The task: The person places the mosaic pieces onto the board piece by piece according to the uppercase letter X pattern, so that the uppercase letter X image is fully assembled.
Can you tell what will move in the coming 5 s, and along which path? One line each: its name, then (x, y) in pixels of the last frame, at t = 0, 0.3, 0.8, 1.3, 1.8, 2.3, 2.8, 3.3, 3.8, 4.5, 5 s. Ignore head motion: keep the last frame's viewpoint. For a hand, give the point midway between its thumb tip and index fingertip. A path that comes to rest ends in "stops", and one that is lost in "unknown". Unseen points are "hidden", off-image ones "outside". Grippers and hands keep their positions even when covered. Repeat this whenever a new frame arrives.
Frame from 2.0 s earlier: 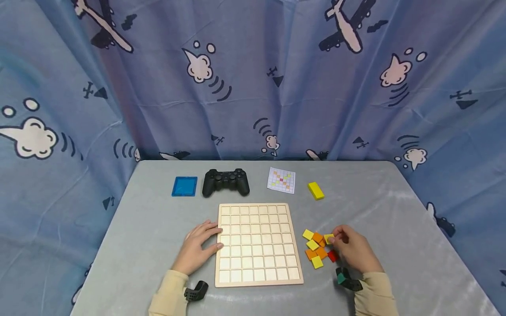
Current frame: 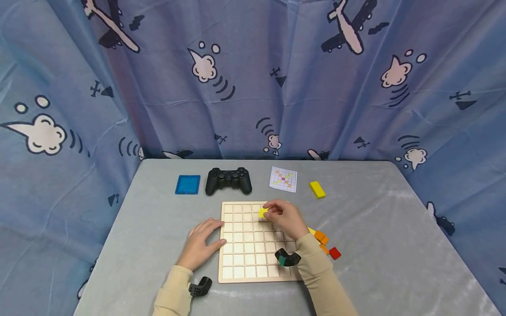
yellow square mosaic tile: (263, 212) (246, 215) (239, 216) stops
red square mosaic tile: (334, 254) (334, 254) (334, 254) (334, 254) (334, 254) (334, 254) (334, 254) (334, 254) (334, 254) (334, 245) (298, 215)
right hand: (272, 212) (256, 213) (248, 214) (246, 215) (246, 216) (258, 217) (335, 246) (340, 255) (341, 255) (342, 243) (308, 214)

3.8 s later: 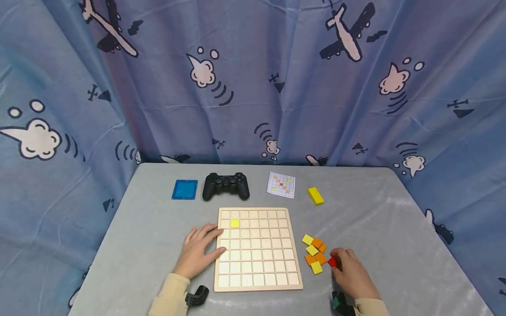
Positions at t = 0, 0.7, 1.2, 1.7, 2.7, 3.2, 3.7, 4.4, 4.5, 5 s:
red square mosaic tile: (332, 262) (331, 253) (295, 222) (276, 218) (273, 222) stops
right hand: (339, 262) (339, 250) (306, 220) (288, 216) (283, 220) (281, 221) (281, 221) (293, 218) (301, 219) (325, 236)

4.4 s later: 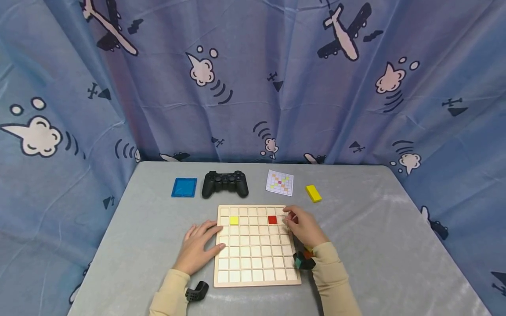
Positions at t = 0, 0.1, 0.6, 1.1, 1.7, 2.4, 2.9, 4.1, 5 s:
orange square mosaic tile: (315, 238) (315, 238) (315, 238) (315, 238) (317, 238) (316, 239) (297, 222) (248, 227) (244, 230)
right hand: (292, 215) (299, 216) (323, 233) (321, 237) (322, 238) (324, 233) (307, 220) (259, 225) (255, 227)

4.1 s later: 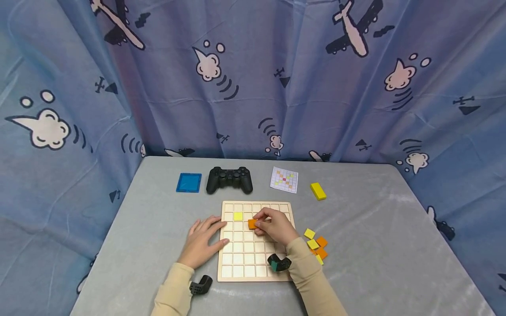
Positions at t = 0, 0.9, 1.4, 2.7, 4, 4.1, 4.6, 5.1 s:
orange square mosaic tile: (322, 242) (322, 242) (322, 242) hidden (322, 241) (322, 241) (321, 239) (302, 219)
right hand: (263, 222) (259, 224) (257, 226) (294, 226) (329, 241) (329, 241) (327, 236) (311, 219)

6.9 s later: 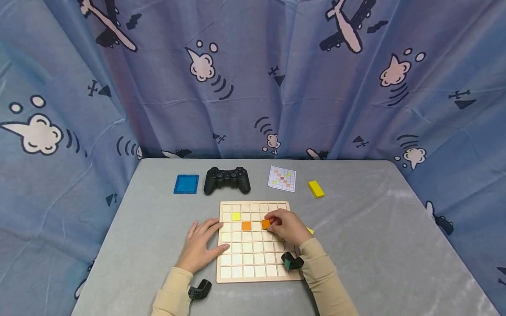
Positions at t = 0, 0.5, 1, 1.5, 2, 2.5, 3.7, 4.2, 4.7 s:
orange square mosaic tile: hidden hidden hidden hidden hidden hidden (321, 252) (322, 252) (318, 236)
right hand: (275, 223) (275, 224) (275, 225) (275, 225) (279, 221) (317, 235) (328, 253) (327, 253) (328, 231)

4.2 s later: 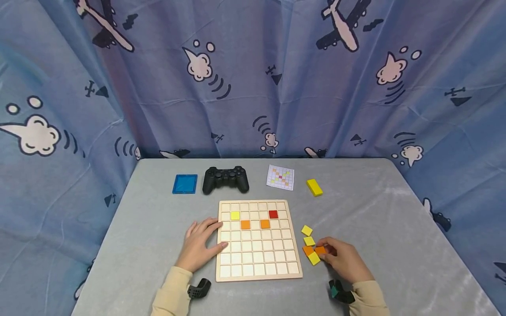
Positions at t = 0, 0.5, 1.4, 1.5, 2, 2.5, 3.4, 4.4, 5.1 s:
orange square mosaic tile: (320, 250) (316, 234) (269, 227) (266, 228) (257, 232) stops
right hand: (326, 251) (326, 229) (278, 225) (274, 226) (266, 230) (265, 230) (264, 233) (263, 235) (313, 234)

